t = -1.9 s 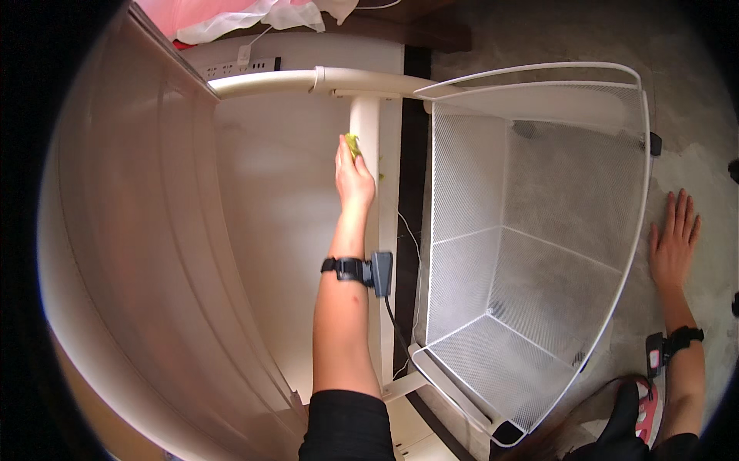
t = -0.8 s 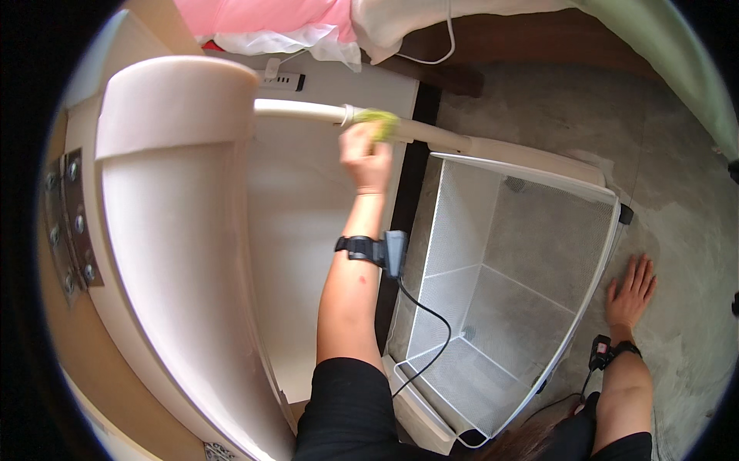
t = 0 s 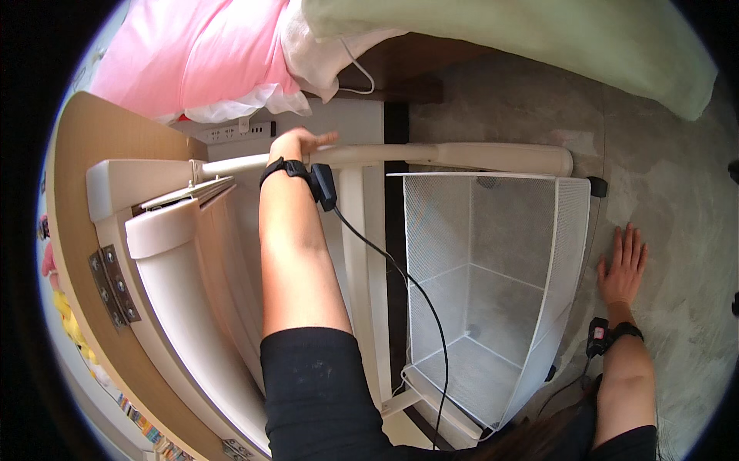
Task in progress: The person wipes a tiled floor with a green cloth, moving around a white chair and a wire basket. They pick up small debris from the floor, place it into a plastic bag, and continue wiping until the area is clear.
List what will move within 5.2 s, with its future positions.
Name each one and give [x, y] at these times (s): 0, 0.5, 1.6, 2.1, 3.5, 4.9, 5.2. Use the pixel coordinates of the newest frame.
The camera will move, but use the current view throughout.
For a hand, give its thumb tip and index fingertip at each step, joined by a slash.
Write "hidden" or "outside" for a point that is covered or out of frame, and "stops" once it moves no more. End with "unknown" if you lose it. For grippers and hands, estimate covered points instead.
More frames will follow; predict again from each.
green cloth: hidden hidden [306, 170] [316, 170] [343, 197] [443, 356] [481, 352]
left hand: [339, 138]/[311, 145] [330, 160]/[311, 129] [299, 161]/[297, 154] [312, 177]/[304, 164] [353, 192]/[339, 200] [446, 364]/[444, 359] [475, 363]/[473, 350]
right hand: [608, 255]/[621, 227] [609, 251]/[620, 224] [609, 251]/[621, 223] [612, 251]/[622, 223] [607, 245]/[616, 217] [579, 272]/[581, 248] [557, 371]/[562, 357]

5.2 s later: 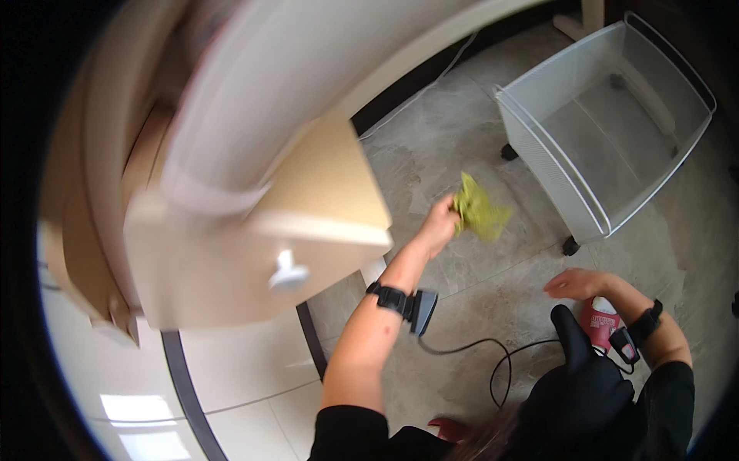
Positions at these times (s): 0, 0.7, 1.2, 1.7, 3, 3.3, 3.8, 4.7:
green cloth: [479, 210] [413, 273] [476, 110] hidden [264, 142] [264, 146] [323, 123] [406, 140]
left hand: [460, 215]/[470, 199] [404, 298]/[394, 285] [352, 326]/[347, 322] [360, 347]/[350, 346] [365, 349]/[354, 349] [367, 349]/[354, 349] [367, 349]/[353, 348] [361, 344]/[347, 344]
right hand: [550, 296]/[547, 289] [410, 260]/[410, 260] [467, 88]/[463, 74] [377, 81]/[370, 69] [272, 155]/[264, 134] [275, 161]/[265, 140] [326, 120]/[331, 107] [408, 147]/[408, 136]

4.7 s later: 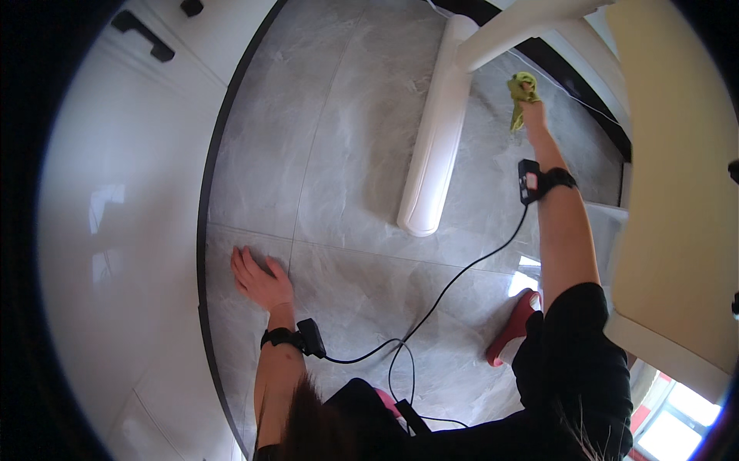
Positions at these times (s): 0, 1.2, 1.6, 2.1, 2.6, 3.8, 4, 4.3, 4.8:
green cloth: [522, 95] [384, 346] [240, 401] [222, 375] [373, 297] [397, 292] [234, 185] [263, 179] [315, 241]
left hand: [268, 255]/[245, 245] [363, 354]/[354, 344] [216, 397]/[216, 387] [232, 367]/[218, 372] [373, 318]/[378, 303] [384, 306]/[392, 295] [244, 211]/[239, 187] [272, 212]/[272, 185] [319, 266]/[309, 245]
right hand: [520, 103]/[523, 93] [383, 326]/[368, 322] [449, 247]/[446, 233] [465, 254]/[475, 234] unknown

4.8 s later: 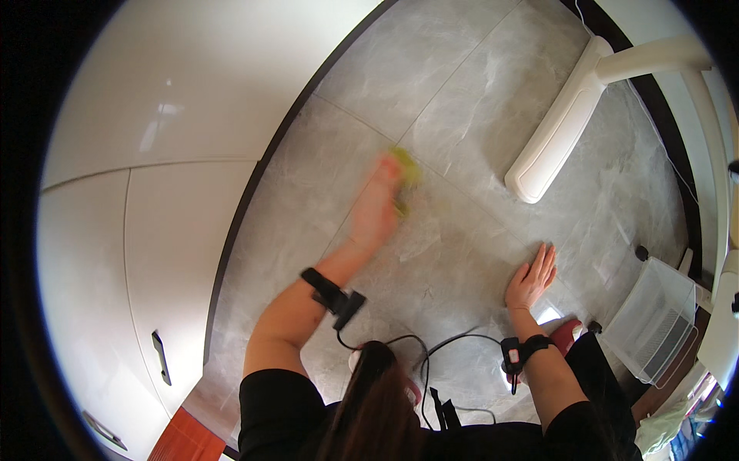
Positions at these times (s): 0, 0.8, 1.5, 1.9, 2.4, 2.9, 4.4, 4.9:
green cloth: [404, 173] [489, 201] [262, 222] [335, 92] [496, 242] [249, 74] [277, 164] [305, 132]
left hand: [397, 200]/[397, 174] [473, 205]/[489, 201] [277, 230]/[260, 215] [328, 113]/[328, 90] [487, 253]/[490, 245] [239, 126]/[249, 87] [277, 192]/[281, 169] [311, 156]/[298, 134]

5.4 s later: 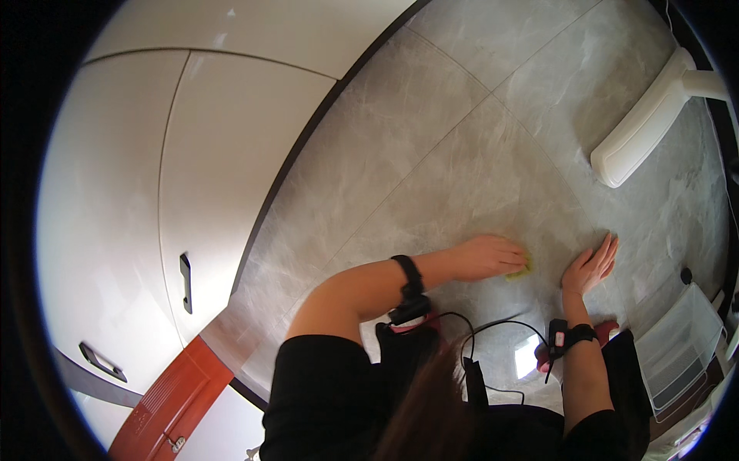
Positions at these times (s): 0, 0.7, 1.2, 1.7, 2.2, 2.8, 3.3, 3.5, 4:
green cloth: [521, 265] [526, 263] [423, 97] [454, 208] [437, 134] [437, 127] [351, 161] [395, 104] [368, 115]
left hand: [505, 262]/[524, 260] [516, 261]/[519, 259] [414, 129]/[423, 104] [443, 223]/[457, 209] [423, 143]/[433, 124] [429, 133]/[435, 121] [340, 141]/[334, 124] [395, 133]/[401, 110] [383, 138]/[368, 113]

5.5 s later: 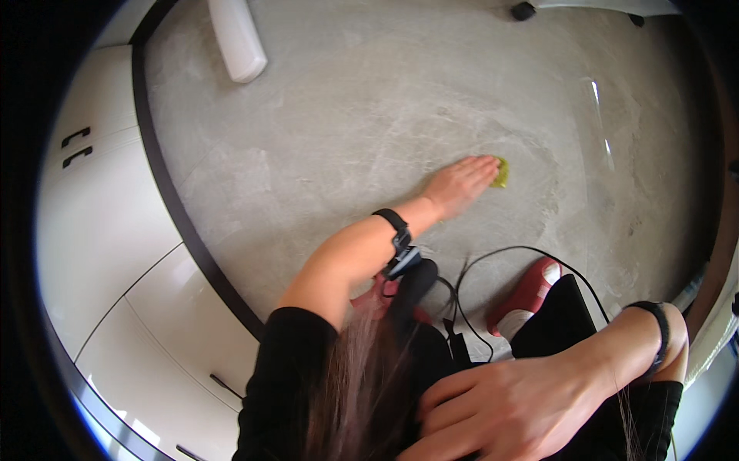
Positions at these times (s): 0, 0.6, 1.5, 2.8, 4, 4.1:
green cloth: [499, 173] [385, 162] [267, 184] [519, 58] [578, 96] [595, 144]
left hand: [469, 178]/[490, 163] [366, 166]/[370, 155] [251, 164]/[240, 158] [508, 81]/[515, 63] [559, 109]/[576, 95] [572, 151]/[591, 144]
right hand: outside [587, 255]/[577, 242] [609, 250]/[605, 239] [608, 252]/[604, 238] [600, 203]/[592, 191] [600, 198]/[592, 186]

